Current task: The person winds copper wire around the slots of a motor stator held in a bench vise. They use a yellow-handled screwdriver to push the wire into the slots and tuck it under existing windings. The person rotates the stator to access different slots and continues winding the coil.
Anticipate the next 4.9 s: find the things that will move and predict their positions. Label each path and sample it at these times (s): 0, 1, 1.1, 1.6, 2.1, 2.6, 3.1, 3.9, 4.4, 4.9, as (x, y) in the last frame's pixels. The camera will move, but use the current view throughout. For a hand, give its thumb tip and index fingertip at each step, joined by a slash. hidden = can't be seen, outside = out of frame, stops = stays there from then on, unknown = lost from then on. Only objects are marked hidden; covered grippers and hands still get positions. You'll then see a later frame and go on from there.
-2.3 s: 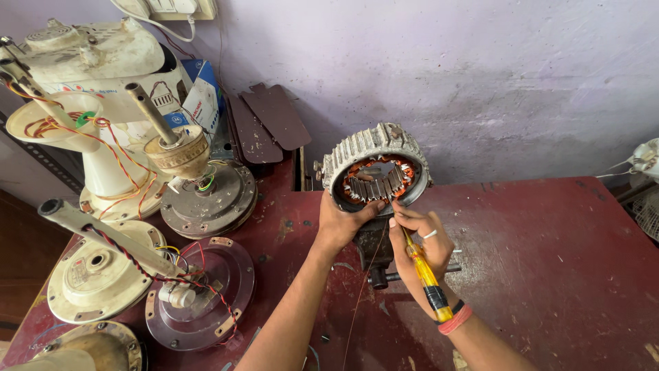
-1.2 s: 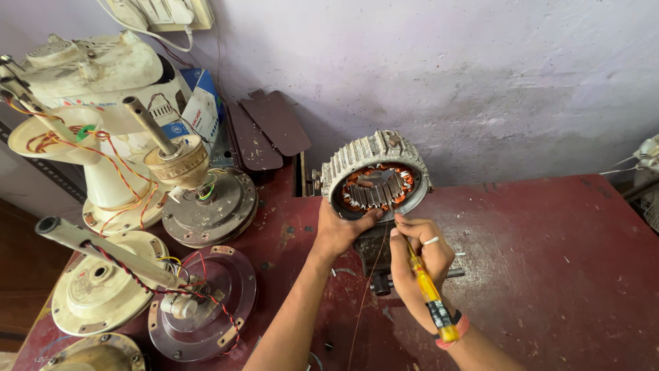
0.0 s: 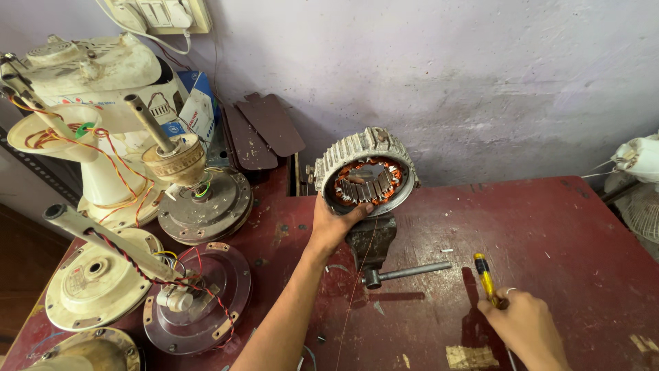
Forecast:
yellow-handled screwdriver: (492, 296) (460, 290) stops
thin copper wire strand: (355, 285) (358, 282) (358, 281) (390, 304) (371, 265) (380, 219) (380, 232) (345, 293) (355, 291) (354, 292)
left hand: (374, 208)/(360, 186) (378, 212)/(358, 185) (380, 215)/(360, 185) (376, 215)/(359, 185) (367, 203)/(357, 182) (364, 198)/(359, 183) (368, 207)/(361, 184) (340, 199)/(343, 174) (298, 159)/(357, 165) (309, 159)/(346, 160)
right hand: (481, 305)/(499, 301) (362, 241)/(374, 245) (359, 251)/(368, 256) (385, 265)/(382, 258) (384, 204)/(392, 221) (378, 228)/(385, 224) (371, 265)/(373, 249) (365, 234)/(372, 216) (370, 239)/(374, 218) (369, 239)/(370, 217)

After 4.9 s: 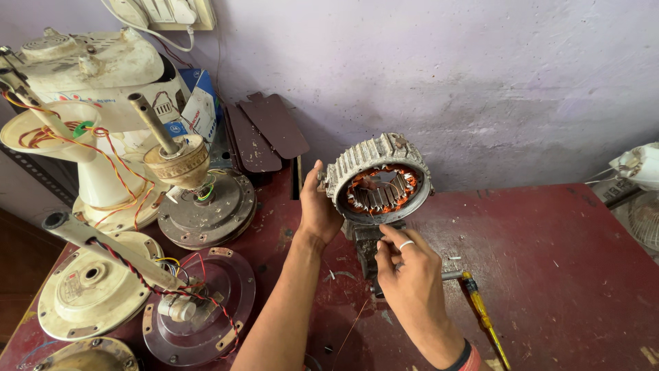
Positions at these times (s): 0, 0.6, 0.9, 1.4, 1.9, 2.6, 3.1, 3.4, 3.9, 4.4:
thin copper wire strand: (364, 304) (359, 301) (359, 299) (359, 299) (361, 300) (360, 299) (361, 300) (362, 299) (358, 302) (346, 307)
left hand: (317, 163)/(355, 165) (321, 161)/(355, 161) (325, 157)/(369, 170) (318, 161)/(357, 166) (317, 161)/(362, 167) (321, 166)/(355, 164) (319, 167)/(348, 166) (326, 168)/(364, 174) (325, 197)/(325, 203) (370, 216)/(358, 179)
right hand: (380, 248)/(381, 226) (379, 239)/(377, 217) (377, 238)/(376, 212) (379, 237)/(379, 212) (378, 237)/(380, 211) (377, 239)/(379, 211) (378, 241)/(379, 214) (378, 240)/(379, 214) (383, 251)/(379, 222) (375, 235)/(379, 220)

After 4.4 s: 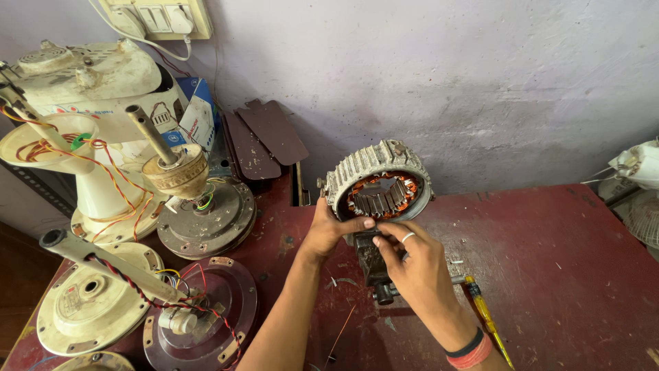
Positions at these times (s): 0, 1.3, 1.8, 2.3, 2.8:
thin copper wire strand: (349, 316) (364, 292) (365, 294) (368, 300) (369, 306)
left hand: (372, 223)/(358, 186) (379, 220)/(366, 195) (378, 219)/(373, 196) stops
right hand: (377, 242)/(380, 227) (387, 222)/(383, 210) (386, 225)/(385, 213) (390, 231)/(391, 222) (390, 248)/(392, 247)

